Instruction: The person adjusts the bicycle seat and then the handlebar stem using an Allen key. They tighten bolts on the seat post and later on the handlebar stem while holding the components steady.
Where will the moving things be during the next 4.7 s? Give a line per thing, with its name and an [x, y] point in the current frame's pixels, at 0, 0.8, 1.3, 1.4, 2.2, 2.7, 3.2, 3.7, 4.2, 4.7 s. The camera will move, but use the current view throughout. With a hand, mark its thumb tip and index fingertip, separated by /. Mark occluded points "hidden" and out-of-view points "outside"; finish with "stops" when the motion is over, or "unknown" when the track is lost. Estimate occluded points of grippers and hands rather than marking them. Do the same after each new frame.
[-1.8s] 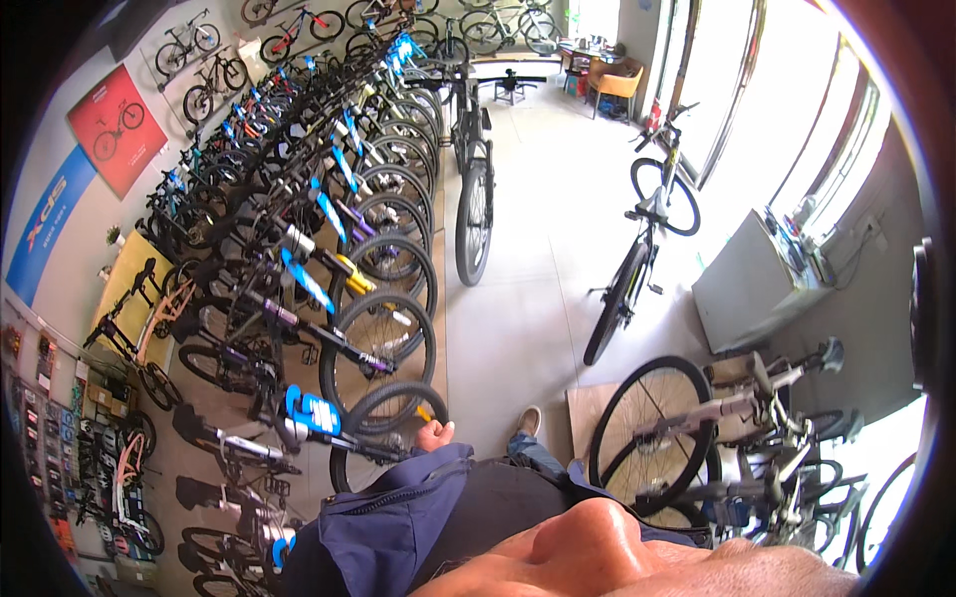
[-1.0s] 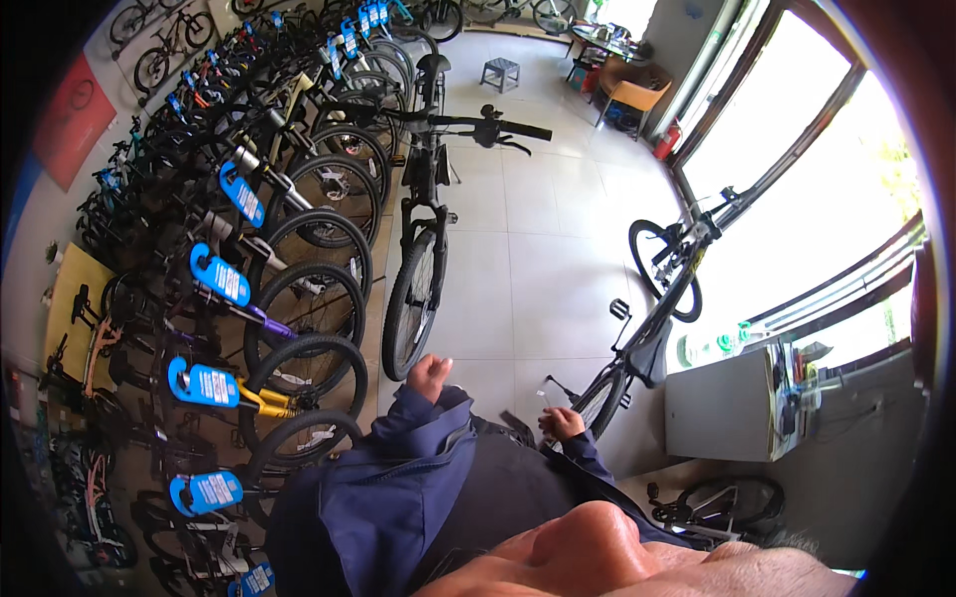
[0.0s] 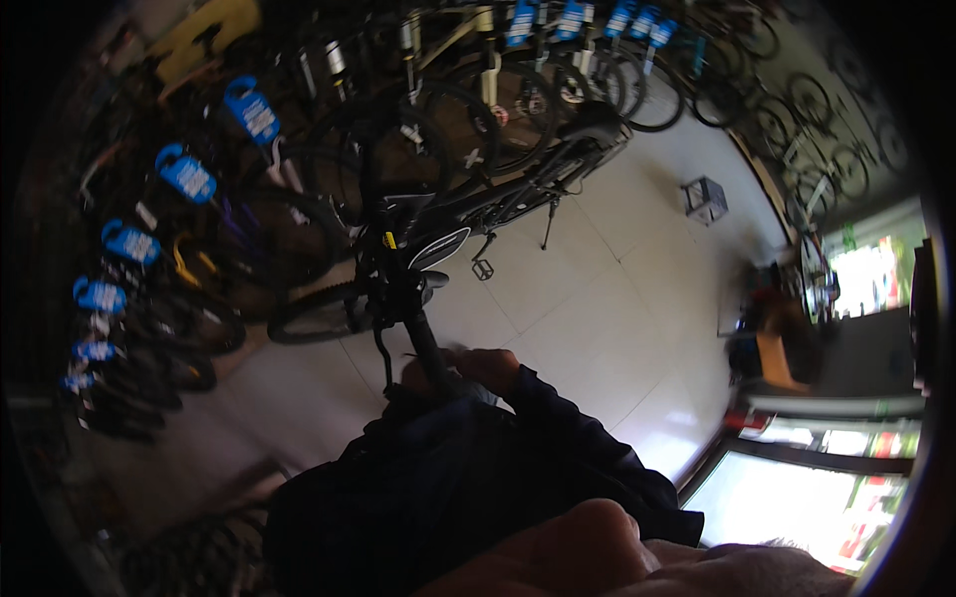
black bicycle with frame bag: [456, 227] [471, 208] [460, 219] [451, 226] [440, 247] [438, 238] [438, 252] [435, 248] [434, 241] [418, 245]
slim Allen key: [428, 431] [408, 393] [396, 396] [402, 395] hidden hidden hidden hidden hidden hidden
left hand: [451, 365]/[450, 356] [412, 380]/[398, 391] [398, 380]/[396, 394] [399, 380]/[399, 392] [530, 342]/[527, 366] [466, 361]/[465, 392] [514, 357]/[522, 394] [561, 292]/[566, 319] [493, 350]/[496, 390] [429, 388]/[432, 413]
right hand: [463, 369]/[462, 363] [590, 344]/[590, 342] [597, 299]/[599, 302] [591, 278]/[592, 284] [489, 234]/[466, 222] [486, 227]/[485, 222] [489, 234]/[485, 227] [490, 230]/[488, 225] [489, 233]/[488, 228] [477, 248]/[474, 238]

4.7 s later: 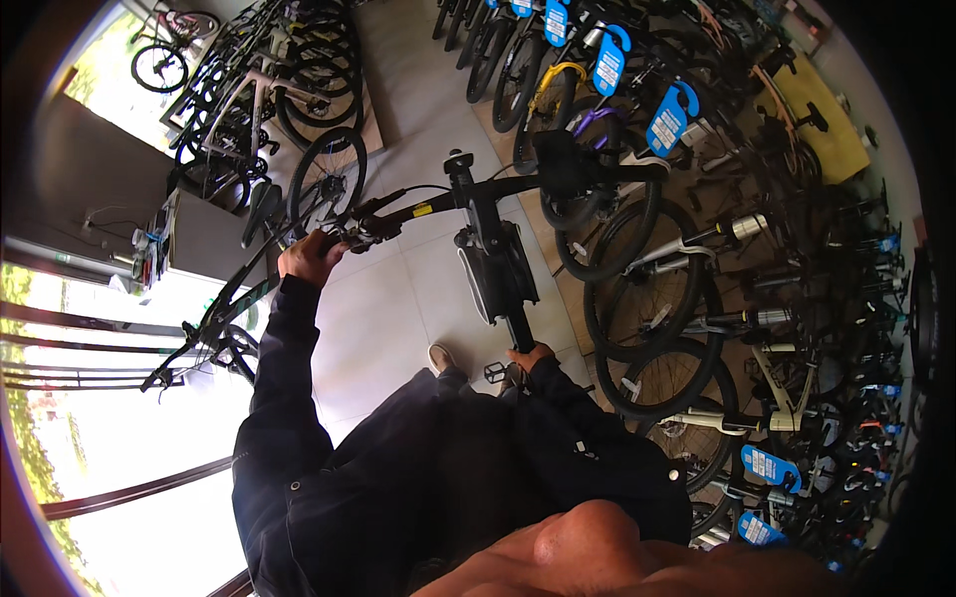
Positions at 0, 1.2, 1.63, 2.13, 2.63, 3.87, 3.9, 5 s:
black bicycle with frame bag: [503, 284] [513, 287] [471, 263] [492, 269] [490, 274] [496, 272] [497, 271] [486, 280]
slim Allen key: hidden [353, 271] [359, 277] [361, 287] [348, 299] hidden hidden hidden
left hand: [343, 247]/[324, 245] [366, 274]/[341, 275] [377, 283]/[347, 277] [383, 294]/[351, 287] [377, 301]/[342, 299] [303, 270]/[306, 281] [303, 270]/[306, 281] [321, 254]/[315, 269]
right hand: [507, 354]/[522, 356] [538, 379]/[546, 368] [551, 297]/[565, 271] [520, 244]/[522, 232] [501, 269]/[518, 243] [620, 179]/[595, 139] [620, 179]/[595, 139] [618, 166]/[596, 130]

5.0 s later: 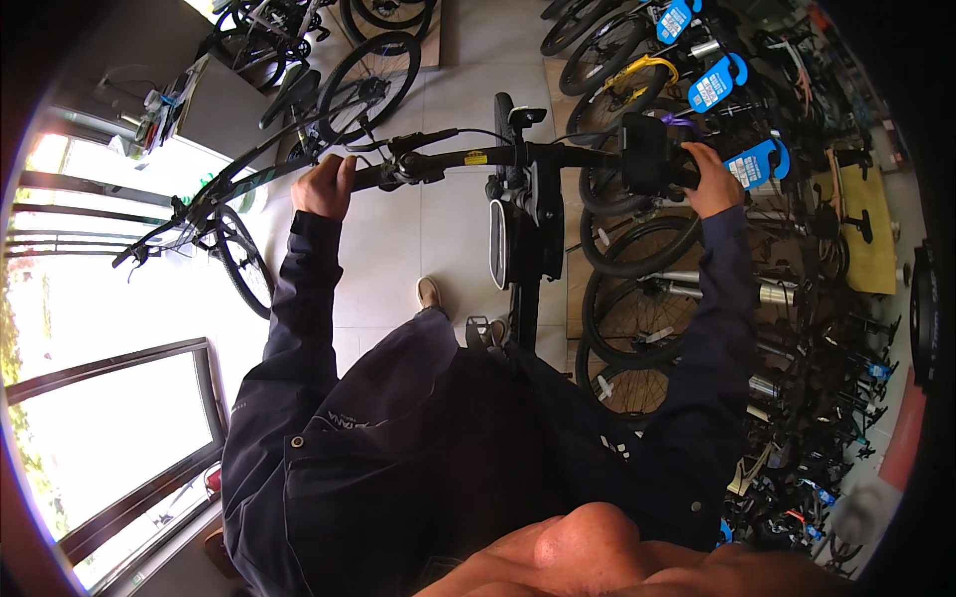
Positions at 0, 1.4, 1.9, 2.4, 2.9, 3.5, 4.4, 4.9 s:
black bicycle with frame bag: [526, 246] [525, 251] [527, 249] [527, 247] [482, 258] [439, 302] [574, 264] [574, 264]
slim Allen key: hidden [349, 152] [352, 144] [343, 145] [352, 149] [292, 167] [323, 509] [305, 560]
left hand: [353, 159]/[341, 173] [368, 147]/[353, 163] [367, 147]/[352, 163] [365, 147]/[354, 161] [351, 156]/[349, 163] [292, 179]/[306, 175] [317, 511]/[313, 503] [314, 570]/[313, 563]
right hand: [690, 186]/[685, 143] [697, 181]/[692, 141] [694, 180]/[691, 142] [696, 181]/[697, 141] [618, 345]/[647, 324] [520, 421]/[535, 415] [328, 511]/[325, 504] [313, 562]/[311, 559]

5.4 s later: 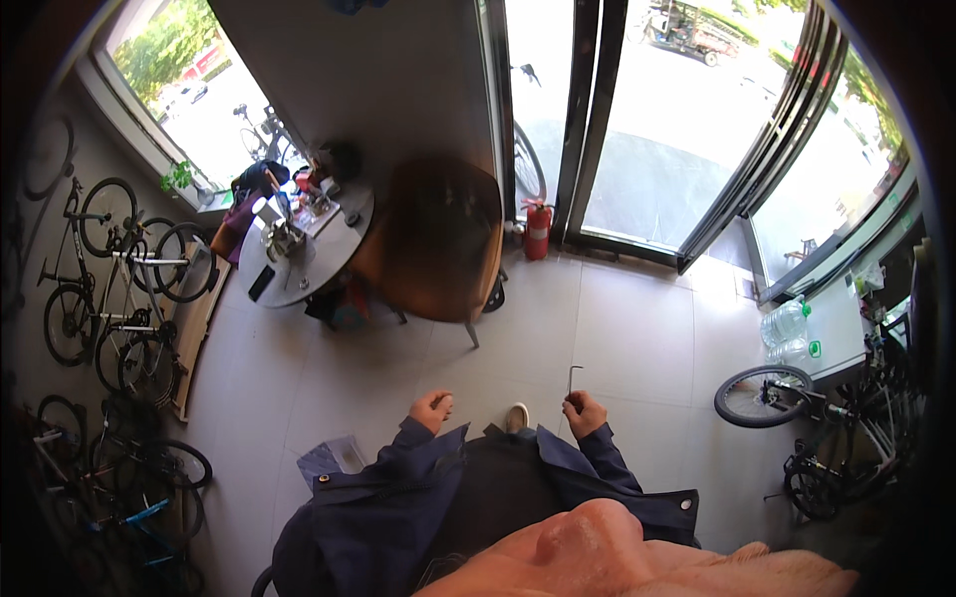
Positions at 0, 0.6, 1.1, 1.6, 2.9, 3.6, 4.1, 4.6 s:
slim Allen key: [571, 384] [503, 329] [451, 346] [482, 402] [694, 586] [801, 577] [829, 564] [830, 555]
long Allen key: hidden hidden [303, 298] [406, 297] outside outside outside outside
left hand: [447, 399]/[449, 396] [315, 311]/[309, 310] [309, 310]/[303, 310] [410, 298]/[414, 292] [685, 581]/[685, 583] [788, 585]/[793, 587] [821, 570]/[822, 571] [821, 564]/[823, 563]
right hand: [566, 403]/[569, 398] [496, 347]/[500, 345] [440, 362]/[445, 361] [467, 413]/[473, 413] outside outside outside outside

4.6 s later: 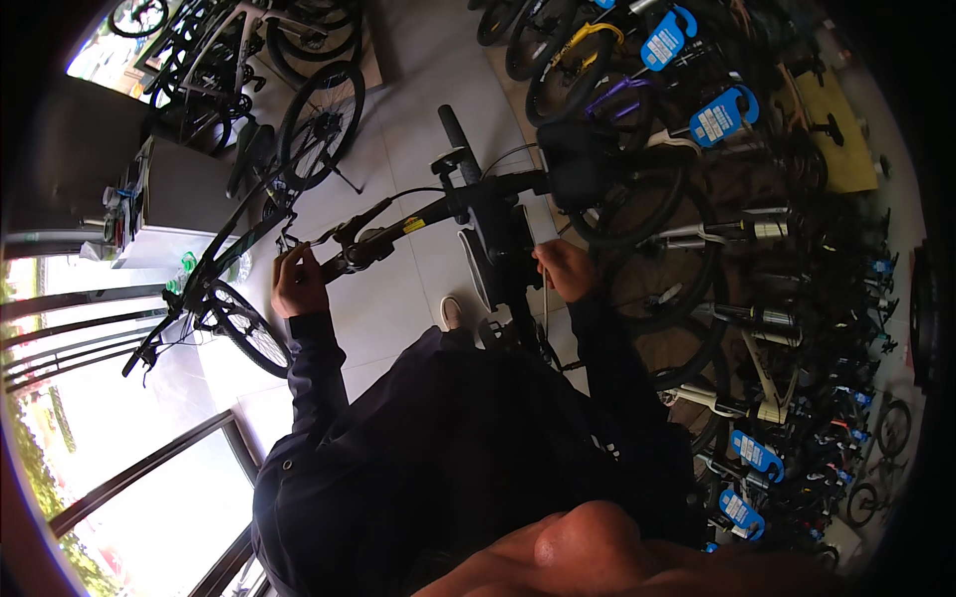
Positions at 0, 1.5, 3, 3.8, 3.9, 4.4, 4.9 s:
slim Allen key: [282, 246] [304, 233] [295, 243] [295, 235] [286, 236] stops
long Allen key: [544, 296] [539, 280] [537, 283] [529, 258] [525, 260] [535, 235] [541, 283]
right hand: [540, 248]/[534, 257] [514, 246]/[514, 260] [521, 233]/[522, 246] [528, 276]/[528, 275] [521, 277]/[522, 276] [526, 239]/[525, 237] [520, 232]/[520, 247]

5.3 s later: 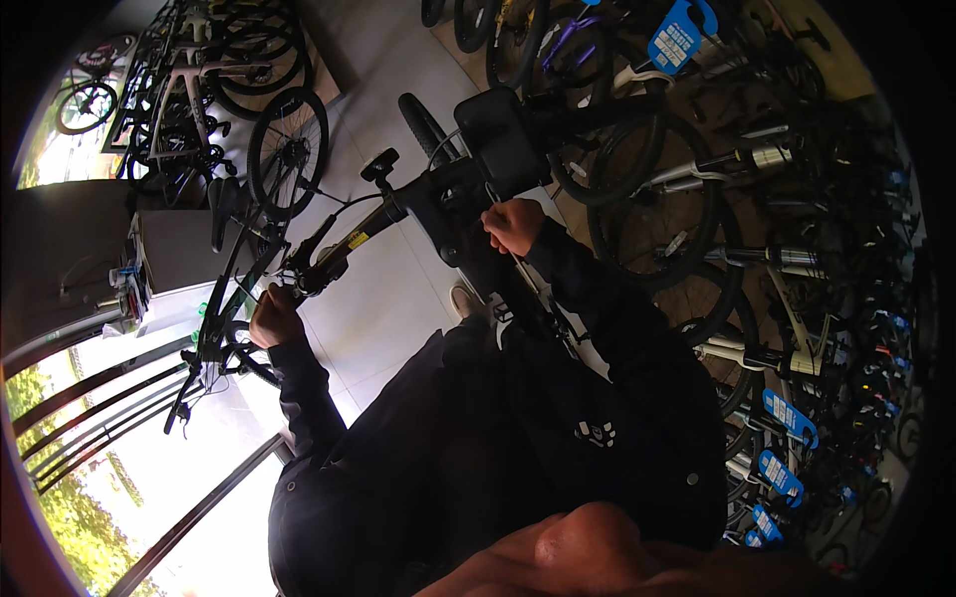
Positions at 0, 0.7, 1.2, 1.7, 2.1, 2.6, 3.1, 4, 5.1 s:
long Allen key: [518, 264] [517, 263] [502, 208] [516, 244] [528, 251] [534, 253] [527, 249] [526, 248] [517, 245]
right hand: [481, 216]/[489, 233] [482, 224]/[492, 238] [494, 230]/[496, 221] [492, 215]/[494, 218] [498, 209]/[502, 222] [493, 213]/[502, 228] stops

